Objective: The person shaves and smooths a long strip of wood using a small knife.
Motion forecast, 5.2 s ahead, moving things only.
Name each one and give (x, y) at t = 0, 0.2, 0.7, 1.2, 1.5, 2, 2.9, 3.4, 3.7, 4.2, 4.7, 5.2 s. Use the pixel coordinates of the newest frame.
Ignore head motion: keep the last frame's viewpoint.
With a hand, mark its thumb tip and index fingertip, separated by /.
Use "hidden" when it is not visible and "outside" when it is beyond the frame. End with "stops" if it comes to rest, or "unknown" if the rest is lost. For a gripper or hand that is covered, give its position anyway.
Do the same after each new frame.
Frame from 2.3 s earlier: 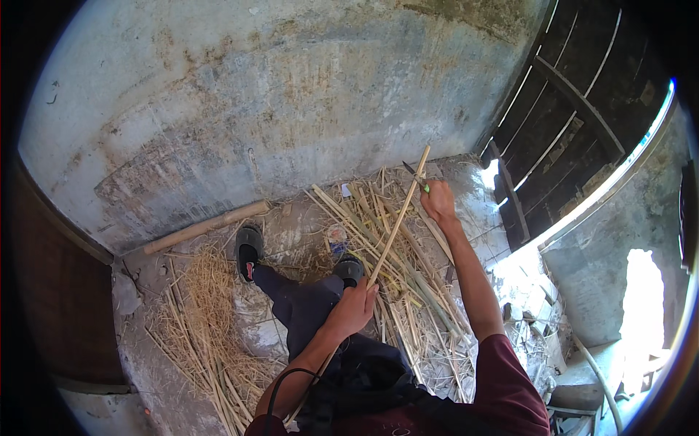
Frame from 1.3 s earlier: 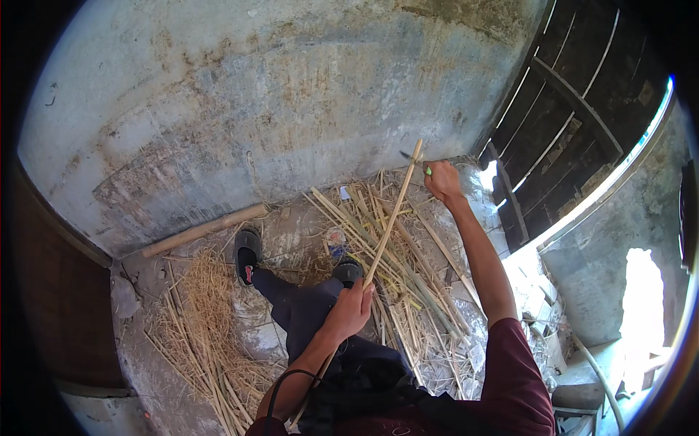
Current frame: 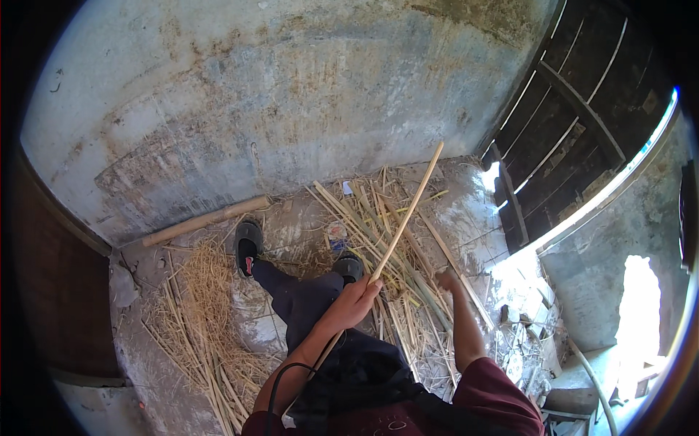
small green-handled knife: (437, 279) (423, 300) (422, 269) (423, 254) (401, 268) (391, 277) (386, 282) (388, 283) (387, 280) stops
right hand: (434, 277)/(435, 281) (422, 295)/(428, 295) (421, 271)/(425, 266) (425, 260)/(431, 253) (406, 274)/(411, 267) (395, 284)/(400, 278) (390, 290)/(395, 287) stops

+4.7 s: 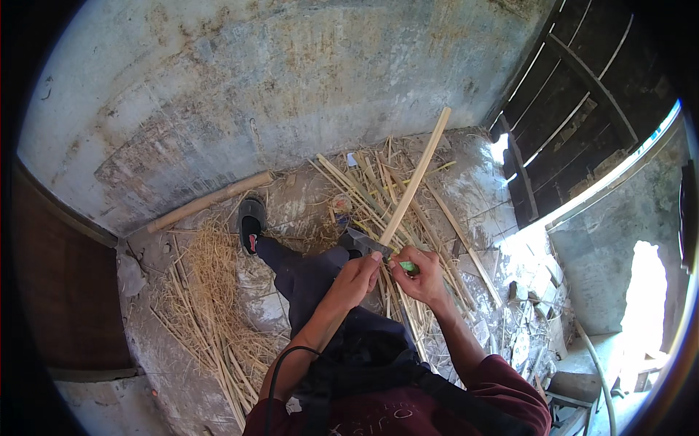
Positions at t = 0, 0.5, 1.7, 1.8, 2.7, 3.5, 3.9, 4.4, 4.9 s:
small green-handled knife: (390, 255) (391, 252) (384, 254) (385, 252) (389, 247) (394, 239) (433, 177) (408, 219) (421, 228)
left hand: (377, 252)/(372, 280) (378, 250)/(371, 276) (377, 269)/(384, 266) (378, 268)/(382, 268) (378, 264)/(376, 273) (381, 264)/(378, 272) (378, 266)/(375, 273) (381, 264)/(377, 275) (383, 259)/(385, 275)
right hand: (393, 264)/(398, 262) (395, 262)/(399, 259) (390, 259)/(396, 258) (389, 261)/(395, 260) (395, 250)/(404, 252) (398, 246)/(406, 245) (431, 186)/(436, 190) (410, 226)/(420, 218) (417, 237)/(431, 222)

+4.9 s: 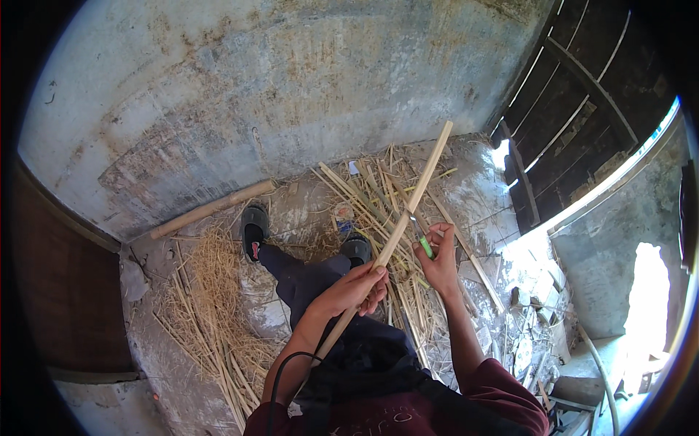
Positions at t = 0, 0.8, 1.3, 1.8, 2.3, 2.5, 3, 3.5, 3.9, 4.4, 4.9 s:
small green-handled knife: (421, 235) (403, 243) (398, 250) (392, 241) (390, 242) (389, 239) (413, 198) (394, 235) (395, 221) (405, 194) (418, 160)
left hand: (383, 267)/(385, 283) (378, 265)/(384, 278) (379, 267)/(384, 276) (376, 261)/(374, 267) (377, 263)/(373, 266) (376, 263)/(369, 265) (376, 267)/(368, 270) (377, 266)/(370, 268) (373, 263)/(365, 265) stops
right hand: (417, 244)/(430, 230) (400, 256)/(395, 260) (400, 259)/(399, 250) (399, 242)/(398, 233) (399, 246)/(398, 237) (397, 246)/(398, 239) (417, 209)/(417, 205) (405, 241)/(404, 235) (406, 226)/(405, 222) (414, 198)/(414, 198) (425, 166)/(426, 165)

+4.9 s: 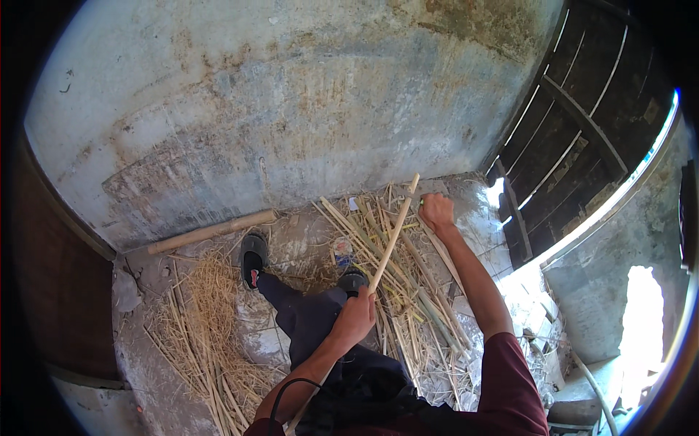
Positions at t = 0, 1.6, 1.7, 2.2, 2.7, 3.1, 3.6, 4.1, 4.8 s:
small green-handled knife: (418, 199) (425, 179) (427, 178) (464, 205) (422, 294) (432, 280) (432, 269) (405, 274) (412, 266)
left hand: (375, 297)/(366, 298) (375, 295)/(367, 296) (376, 296)/(368, 296) (379, 303)/(372, 302) (381, 299)/(381, 308) stops
right hand: (425, 205)/(426, 205) (435, 184)/(437, 185) (436, 184)/(438, 185) (465, 205)/(468, 203) (420, 292)/(426, 287) (436, 283)/(436, 279) (435, 274)/(435, 267) (410, 284)/(410, 274) (418, 275)/(420, 262)

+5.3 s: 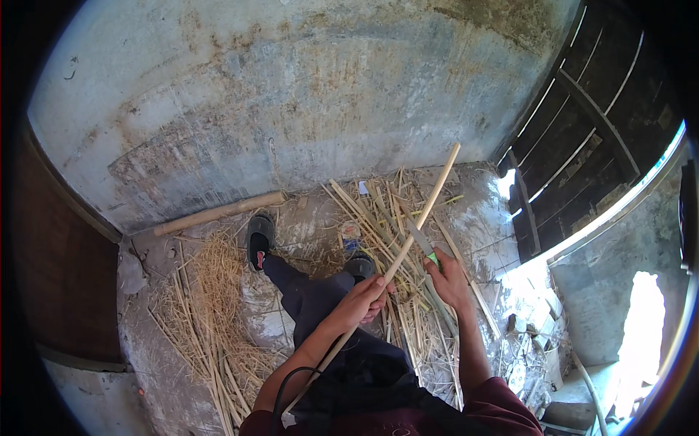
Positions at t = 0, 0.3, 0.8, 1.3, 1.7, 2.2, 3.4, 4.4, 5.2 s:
small green-handled knife: (429, 252) (411, 264) (407, 272) (400, 278) (403, 278) (399, 281) (431, 241) (422, 231) (440, 202)
left hand: (382, 278)/(390, 293) (385, 282)/(385, 295) (394, 290)/(387, 292) (392, 292)/(379, 287) (393, 292)/(379, 287) (390, 290)/(385, 291) (401, 305)/(379, 304) (396, 300)/(374, 301) (396, 303)/(372, 300)
right hand: (429, 261)/(429, 258) (409, 274)/(415, 270) (407, 279)/(404, 274) (401, 281)/(400, 273) (398, 282)/(398, 277) (399, 284)/(398, 276) (429, 241)/(426, 244) (423, 238)/(421, 240) (439, 210)/(435, 205)

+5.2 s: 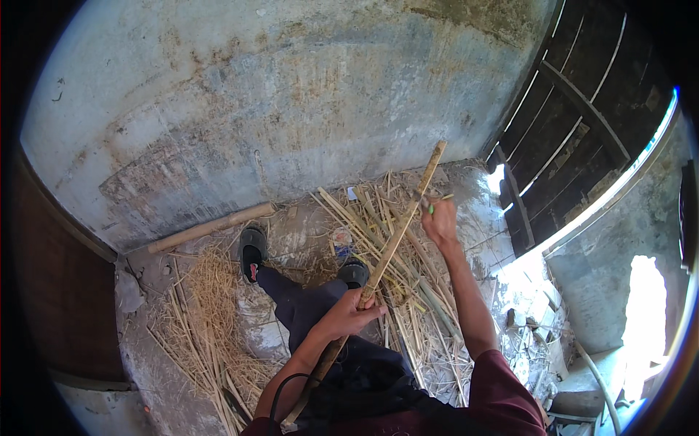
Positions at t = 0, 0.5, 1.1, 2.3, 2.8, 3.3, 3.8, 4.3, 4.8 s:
small green-handled knife: (427, 204) (440, 166) (454, 194) (421, 284) (405, 267) (390, 271) (392, 267) (416, 220) (395, 264)
left hand: (387, 308)/(364, 306) (382, 306)/(358, 303) (379, 301)/(358, 299) (378, 293)/(359, 308) (371, 290)/(364, 304) (376, 290)/(372, 300) (374, 291)/(368, 293) stops
right hand: (426, 212)/(422, 207) (442, 172)/(439, 167) (454, 192)/(457, 195) (420, 285)/(415, 287) (403, 269)/(399, 267) (391, 276)/(388, 266) (395, 271)/(390, 260) (415, 228)/(413, 224) (400, 265)/(394, 259)

